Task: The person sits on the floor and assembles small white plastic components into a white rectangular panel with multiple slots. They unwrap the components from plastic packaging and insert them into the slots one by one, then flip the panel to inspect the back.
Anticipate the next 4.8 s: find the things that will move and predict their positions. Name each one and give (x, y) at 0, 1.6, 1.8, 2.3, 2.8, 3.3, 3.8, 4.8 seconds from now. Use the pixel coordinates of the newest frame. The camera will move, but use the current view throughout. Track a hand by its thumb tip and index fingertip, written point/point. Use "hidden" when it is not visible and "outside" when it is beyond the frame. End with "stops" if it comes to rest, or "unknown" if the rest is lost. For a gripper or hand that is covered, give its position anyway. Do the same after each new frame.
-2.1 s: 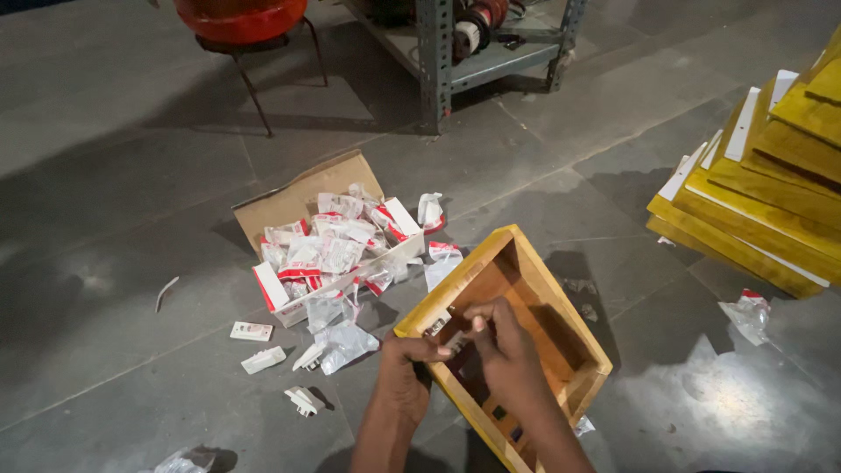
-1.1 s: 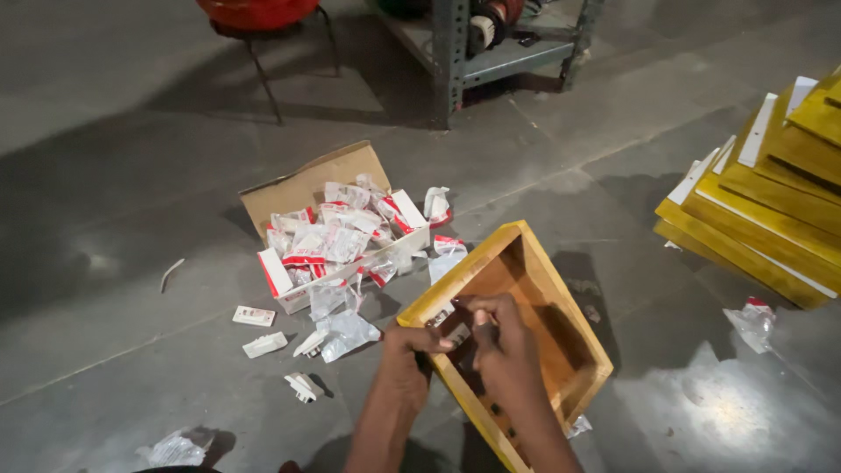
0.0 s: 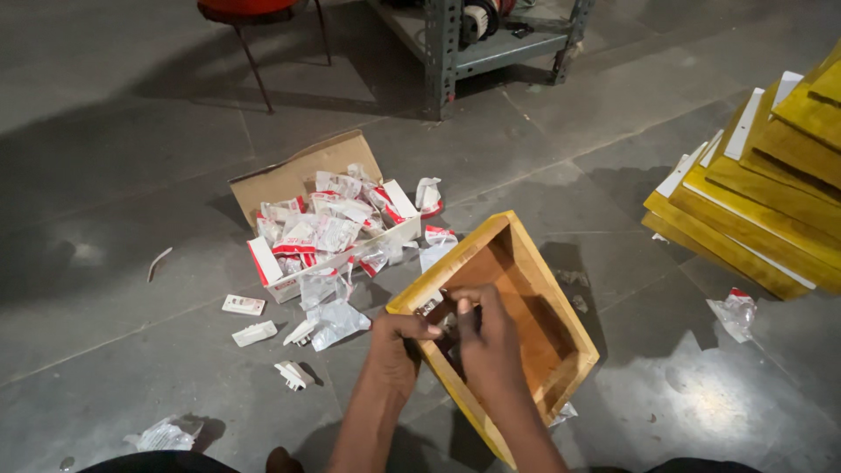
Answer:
yellow wooden switch box with white slotted panel: (497, 331) (501, 338) (505, 336) (487, 323) (494, 308) (511, 295) (540, 304) (532, 316)
left hand: (428, 330)/(442, 300) (435, 313)/(439, 302) (429, 327)/(434, 318) (422, 325)/(428, 304) (428, 297)/(425, 280) (447, 296)/(428, 271) (479, 309)/(448, 269) (474, 315)/(441, 284)
right hand: (465, 302)/(463, 299) outside (680, 409)/(601, 353) (555, 330)/(555, 319) (472, 329)/(475, 325) (473, 315)/(483, 302) (495, 308)/(497, 295) (490, 311)/(494, 304)

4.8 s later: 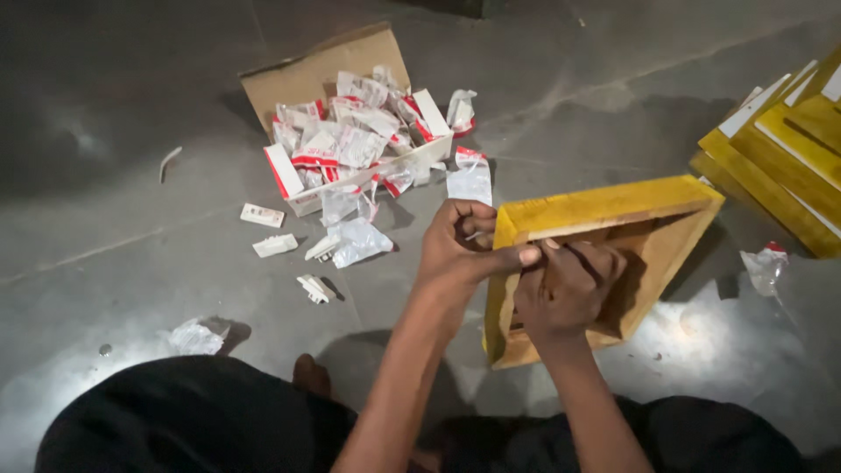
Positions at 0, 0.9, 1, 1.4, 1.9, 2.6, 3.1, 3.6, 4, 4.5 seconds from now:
yellow wooden switch box with white slotted panel: (594, 265) (587, 267) (587, 265) (568, 253) (567, 254) (570, 251) (570, 252) (571, 250) (567, 251) (629, 307)
left hand: (531, 257)/(494, 218) (531, 254)/(496, 215) (528, 253)/(494, 213) (509, 237)/(481, 209) (497, 229)/(477, 210) (503, 230)/(481, 208) (508, 231)/(484, 208) (507, 230)/(486, 207) (514, 231)/(493, 206) (648, 417)/(618, 353)
right hand: (541, 253)/(552, 247) (544, 263)/(551, 251) (546, 264)/(557, 249) (519, 266)/(525, 240) (506, 259)/(516, 239) (508, 259)/(514, 243) (503, 264)/(515, 236) (500, 263)/(511, 237) (507, 264)/(515, 246) (780, 276)/(670, 253)

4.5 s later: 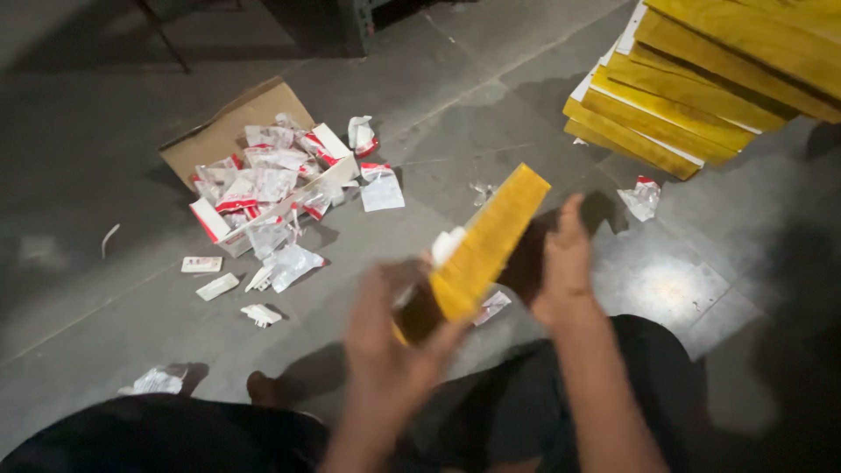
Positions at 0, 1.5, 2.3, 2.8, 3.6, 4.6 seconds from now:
yellow wooden switch box with white slotted panel: (473, 256) (388, 284) stops
white plastic switch: hidden (509, 224) (454, 321) (426, 307) (431, 306) hidden
small clear screw packet: hidden hidden (496, 221) (496, 221) (511, 220) (431, 313)
left hand: (467, 327)/(423, 282) (461, 359)/(471, 323) (445, 341)/(439, 328) (428, 335)/(407, 312) (437, 324)/(407, 297) (419, 309)/(426, 307)
right hand: (568, 201)/(501, 207) (498, 235)/(510, 222) (459, 325)/(463, 315) (435, 294)/(440, 285) (515, 217)/(516, 211) (435, 319)/(439, 293)

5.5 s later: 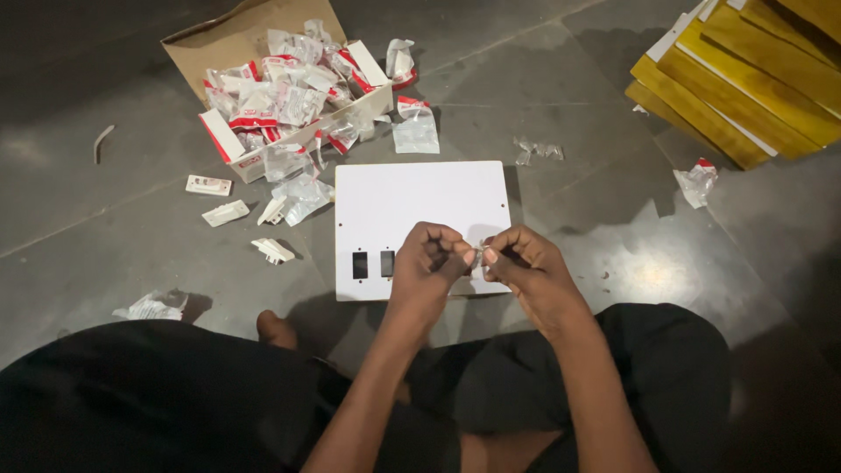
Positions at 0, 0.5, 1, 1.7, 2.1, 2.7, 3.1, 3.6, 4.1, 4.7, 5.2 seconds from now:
small clear screw packet: (478, 255) (481, 249) (480, 252) (468, 254) (470, 257) (474, 264) (489, 268) (476, 263) (535, 293) (445, 209) (453, 217)
left hand: (472, 253)/(460, 240) (473, 254)/(464, 227) (474, 257)/(471, 252) (478, 250)/(466, 268) (479, 254)/(464, 272) (476, 265)/(464, 279) (489, 282)/(478, 281) (488, 265)/(466, 273) (526, 322)/(535, 315) (450, 207)/(455, 203) (448, 211)/(452, 208)
right hand: (488, 255)/(490, 253) (487, 253)/(493, 239) (488, 259)/(489, 248) (477, 259)/(481, 256) (479, 266)/(485, 261) (483, 267)/(488, 264) (493, 266)/(496, 256) (482, 270)/(489, 274) (536, 254)/(537, 250) (544, 206)/(547, 187) (460, 228)/(460, 221)

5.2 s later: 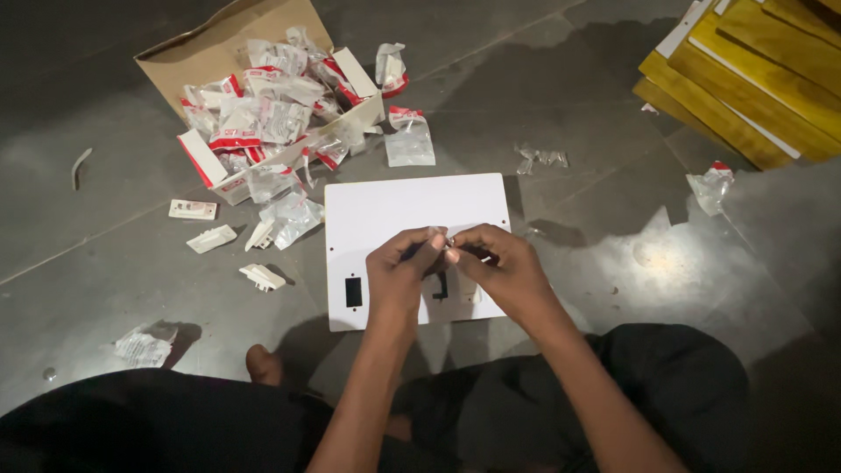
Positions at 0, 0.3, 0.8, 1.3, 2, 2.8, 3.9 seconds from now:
left hand: (439, 238)/(444, 233) (440, 237)/(447, 238) (446, 252)/(444, 245) (434, 251)/(436, 245) (451, 248)/(448, 247) (433, 264)/(440, 248) (448, 263)/(452, 257)
right hand: (452, 255)/(453, 246) (458, 247)/(457, 245) (458, 241)/(458, 246) (454, 253)/(454, 252) (463, 240)/(463, 246) stops

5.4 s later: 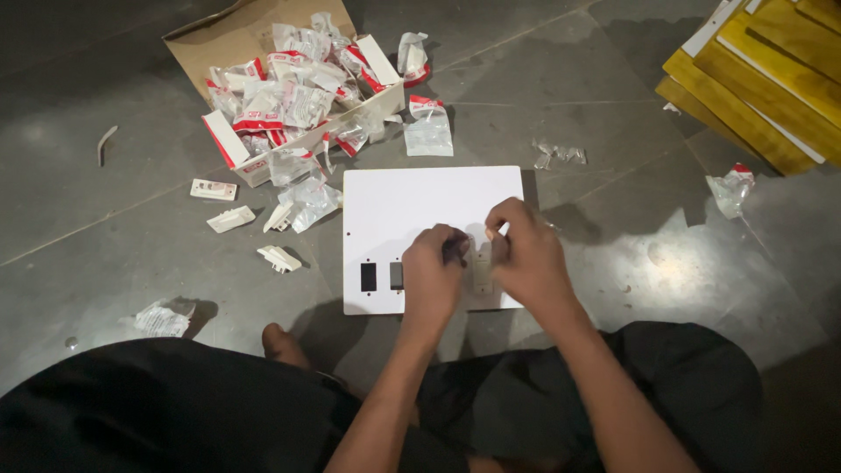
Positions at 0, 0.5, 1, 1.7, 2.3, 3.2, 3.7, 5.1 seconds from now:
small clear screw packet: (498, 233) (504, 288) (509, 343) stops
small metal screw: hidden (469, 246) (480, 243) (480, 245) (479, 244) (477, 239) (477, 242) (495, 260)
left hand: (458, 245)/(465, 237) (469, 242)/(472, 235) (476, 242)/(474, 236) (473, 243)/(477, 238) (474, 241)/(475, 237) (471, 237)/(470, 234) (475, 239)/(471, 235) (461, 260)/(465, 255)
right hand: (497, 244)/(498, 223) (534, 222)/(537, 213) (492, 226)/(491, 253) (486, 240)/(487, 248) (485, 239)/(485, 253) (481, 235)/(482, 246) (480, 234)/(480, 248) (503, 259)/(494, 253)

